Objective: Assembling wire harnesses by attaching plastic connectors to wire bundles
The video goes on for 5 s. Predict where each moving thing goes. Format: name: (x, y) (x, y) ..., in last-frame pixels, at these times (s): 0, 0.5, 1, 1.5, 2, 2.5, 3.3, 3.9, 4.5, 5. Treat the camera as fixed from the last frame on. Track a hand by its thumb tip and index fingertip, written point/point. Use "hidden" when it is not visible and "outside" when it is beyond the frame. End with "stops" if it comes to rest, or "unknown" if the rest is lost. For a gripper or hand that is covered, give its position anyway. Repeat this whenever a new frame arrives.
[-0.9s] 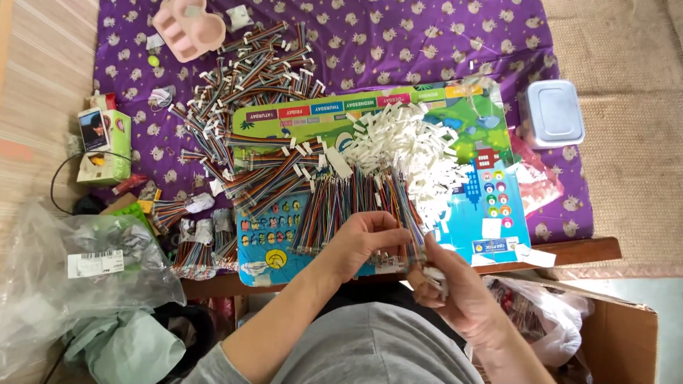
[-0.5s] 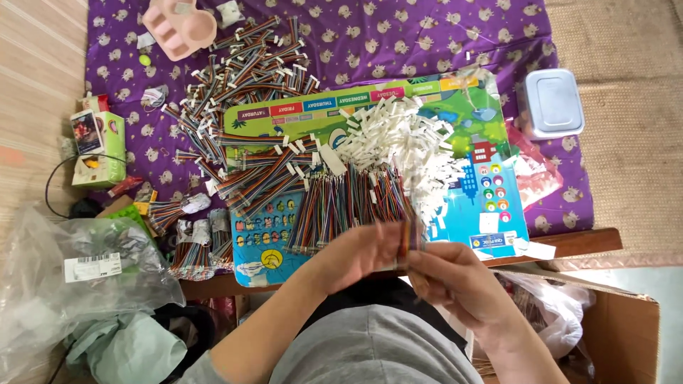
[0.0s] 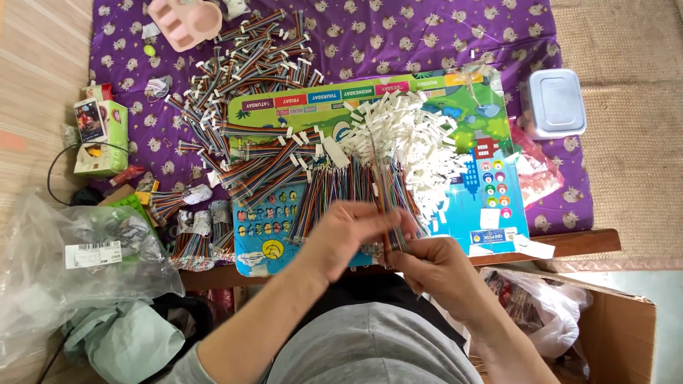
multicolored ribbon wire strip: (382, 203) (394, 197) (383, 189) (363, 208) (368, 250) (360, 260) (355, 251) (347, 249) (344, 245) (341, 239)
left hand: (402, 217)/(411, 225) (401, 218)/(409, 234) (400, 229)/(411, 224) (350, 163)/(365, 162) (397, 225)/(399, 226) (390, 227)/(392, 227) (383, 213)/(386, 223) (376, 208)/(380, 217) (378, 205)/(384, 207) (375, 204)/(380, 201)
right hand: (388, 256)/(411, 283) (397, 244)/(427, 271) (387, 248)/(404, 271) (381, 255)/(374, 272) (392, 190)/(382, 208) (379, 184)/(383, 213) (389, 183)/(384, 206) (393, 180)/(380, 212) (397, 181)/(385, 207) (394, 185)/(384, 229)

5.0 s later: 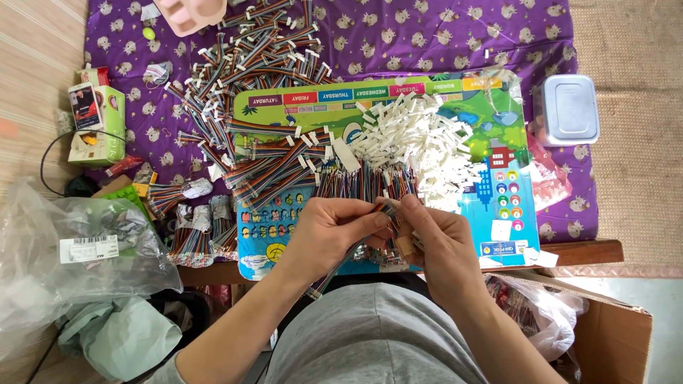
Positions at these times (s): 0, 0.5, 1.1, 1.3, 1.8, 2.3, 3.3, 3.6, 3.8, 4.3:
multicolored ribbon wire strip: (350, 252) (341, 261) (344, 266) (341, 265) (332, 266) (325, 260) (323, 257) (326, 263) (325, 263) (326, 256)
small white plastic connector: (387, 202) (384, 217) (388, 227) (388, 229) (390, 236) (395, 242) (393, 238) stops
handful of white plastic connectors: hidden (415, 230) (418, 252) (420, 253) (433, 256) (439, 262) hidden hidden hidden hidden
left hand: (388, 217)/(393, 213) (382, 232)/(386, 234) (384, 242)/(386, 243) (383, 246)/(386, 247) (378, 263)/(378, 263) (381, 260)/(379, 261) (380, 256)/(381, 255) (381, 251)/(380, 254) (380, 254)/(379, 261) (373, 250)/(376, 265)
right hand: (408, 196)/(395, 242) (408, 214)/(393, 196) (389, 229)/(375, 211) (392, 230)/(376, 216) (395, 240)/(387, 234) (401, 247)/(394, 237) (395, 244)/(390, 237) (392, 239)/(390, 235) (392, 246)/(390, 243) (388, 246)/(387, 240)

